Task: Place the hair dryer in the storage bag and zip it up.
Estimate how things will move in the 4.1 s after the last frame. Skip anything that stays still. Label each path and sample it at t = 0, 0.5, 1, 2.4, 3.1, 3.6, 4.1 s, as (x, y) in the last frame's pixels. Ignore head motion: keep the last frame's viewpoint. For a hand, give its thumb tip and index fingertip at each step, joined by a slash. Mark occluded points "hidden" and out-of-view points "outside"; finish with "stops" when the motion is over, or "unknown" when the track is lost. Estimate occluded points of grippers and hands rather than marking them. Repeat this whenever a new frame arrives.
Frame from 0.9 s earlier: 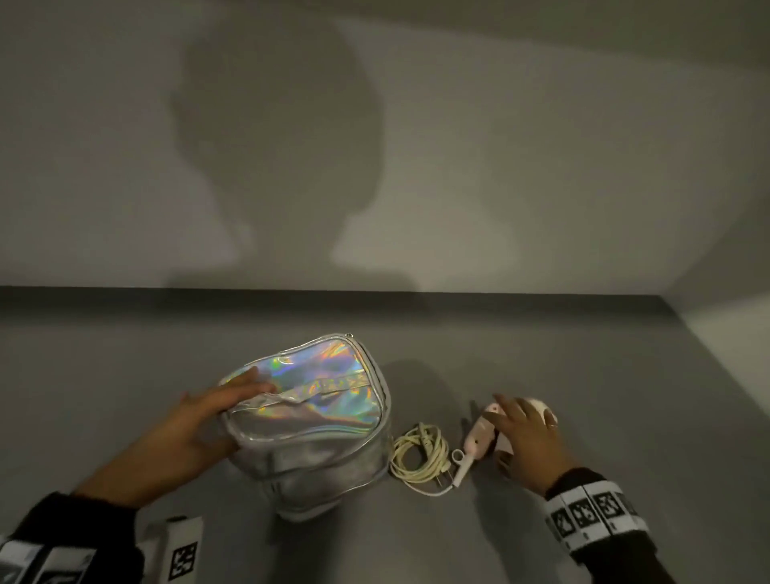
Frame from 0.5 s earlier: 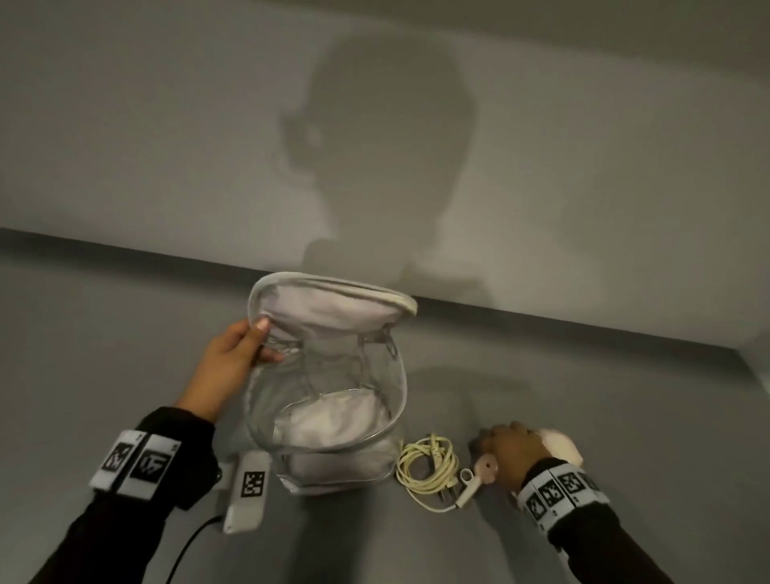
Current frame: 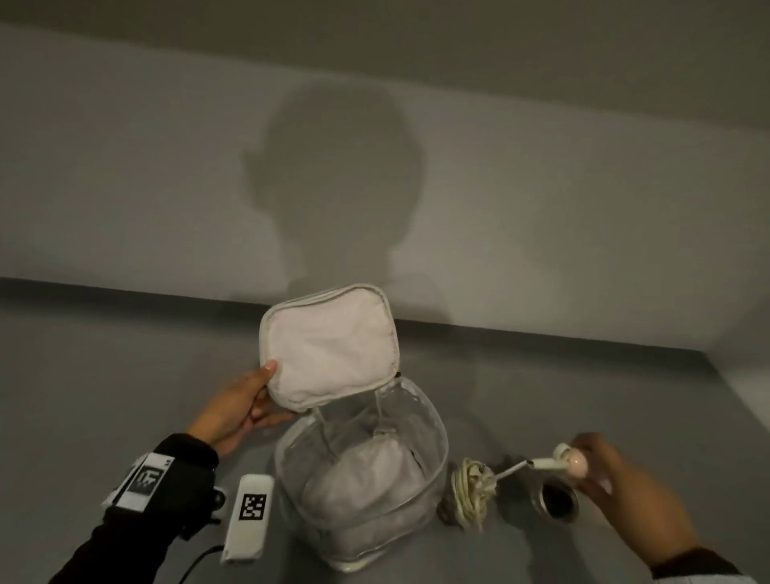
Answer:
iridescent silver storage bag: (355, 452) (356, 453) (345, 471) (378, 477) (376, 473) (375, 466) (383, 473)
pink and white hair dryer with coiled cord: (561, 482) (574, 380) (375, 414) hidden hidden hidden hidden
left hand: (277, 361)/(284, 381) (287, 361)/(305, 372) (284, 357)/(307, 374) (312, 413)/(325, 408) (285, 446)/(284, 445) (398, 566)/(390, 543) (405, 443)/(404, 401)
right hand: (562, 486)/(569, 460) (580, 371)/(623, 330) (386, 400)/(403, 369) (410, 388)/(408, 383) (406, 387)/(418, 394) (412, 384)/(421, 393) (448, 395)/(445, 400)

